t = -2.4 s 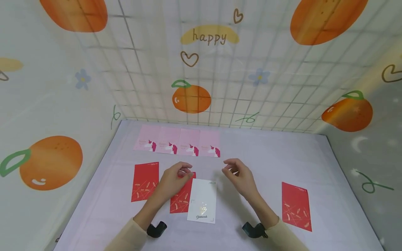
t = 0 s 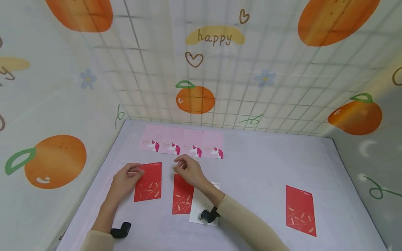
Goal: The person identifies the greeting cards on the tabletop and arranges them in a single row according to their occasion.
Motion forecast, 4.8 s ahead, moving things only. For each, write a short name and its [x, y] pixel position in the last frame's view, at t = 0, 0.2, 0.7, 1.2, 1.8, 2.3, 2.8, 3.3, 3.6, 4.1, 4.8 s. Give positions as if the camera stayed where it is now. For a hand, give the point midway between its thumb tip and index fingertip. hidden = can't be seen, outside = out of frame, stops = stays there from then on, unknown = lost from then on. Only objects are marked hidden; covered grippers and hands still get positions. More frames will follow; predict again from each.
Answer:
red greeting card with gold pattern: [148, 182] [148, 182] [148, 182] [148, 182] [148, 181] [148, 181] [148, 181] [148, 180] [149, 180] [158, 179] [186, 181]
left hand: [140, 169] [136, 168] [137, 168] [139, 170] [140, 171] [140, 172] [141, 171] [140, 167] [141, 166] [150, 164] [177, 168]
right hand: [173, 165] [169, 164] [162, 163] [160, 166] [160, 166] [160, 167] [160, 170] [160, 169] [161, 168] [171, 167] [196, 169]

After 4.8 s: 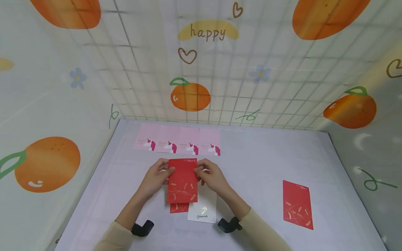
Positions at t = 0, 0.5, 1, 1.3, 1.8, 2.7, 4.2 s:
red greeting card with gold pattern: [183, 181] [202, 186] [213, 191] [214, 191] [220, 179] [217, 174] [220, 162]
left hand: [173, 167] [193, 172] [204, 176] [204, 176] [205, 181] [203, 181] [207, 166]
right hand: [193, 168] [212, 174] [223, 179] [224, 178] [231, 168] stops

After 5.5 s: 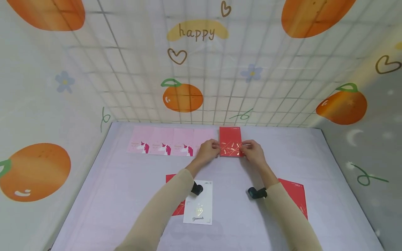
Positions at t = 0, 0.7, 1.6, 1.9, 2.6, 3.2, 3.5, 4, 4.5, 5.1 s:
left hand: [219, 147] [217, 147] [217, 147] [217, 147] [207, 150] [190, 161] [181, 167] [174, 174] [171, 176] [167, 176]
right hand: [240, 145] [237, 146] [237, 146] [237, 146] [232, 148] [220, 159] [215, 165] [207, 173] [202, 173] [191, 172]

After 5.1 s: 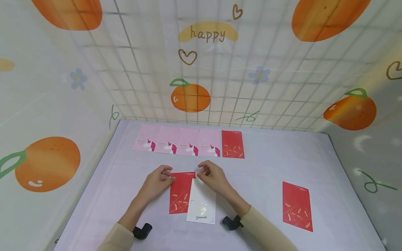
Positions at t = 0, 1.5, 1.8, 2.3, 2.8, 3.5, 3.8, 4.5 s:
red greeting card with gold pattern: [182, 192] [182, 193] [182, 192] [179, 187] [177, 182] [184, 180] [184, 176] [185, 175]
left hand: [172, 174] [173, 180] [172, 178] [171, 171] [171, 165] [172, 163] [170, 161] [170, 160]

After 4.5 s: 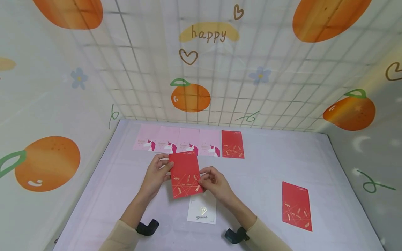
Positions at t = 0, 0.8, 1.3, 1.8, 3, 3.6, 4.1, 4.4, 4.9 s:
red greeting card with gold pattern: [185, 174] [197, 163] [198, 163] [198, 163] [228, 158] [246, 159] [253, 149] [255, 141] [255, 143]
left hand: [171, 159] [181, 170] [183, 172] [183, 173] [213, 164] [231, 165] [239, 155] [242, 148] [245, 150]
right hand: [198, 177] [208, 168] [209, 168] [210, 168] [238, 165] [255, 166] [263, 154] [265, 146] [265, 146]

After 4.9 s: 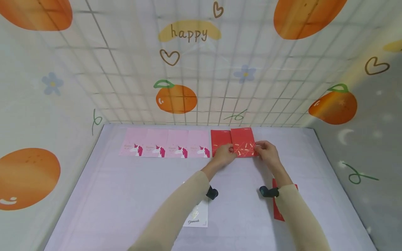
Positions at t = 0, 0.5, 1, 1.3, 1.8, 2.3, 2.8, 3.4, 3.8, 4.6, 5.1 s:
left hand: [234, 149] [235, 150] [235, 151] [235, 151] [235, 151] [236, 151] [232, 153] [223, 162] [217, 172] [219, 176] [234, 178]
right hand: [254, 145] [253, 146] [253, 146] [254, 146] [253, 146] [253, 146] [251, 148] [246, 163] [241, 171] [241, 174] [255, 177]

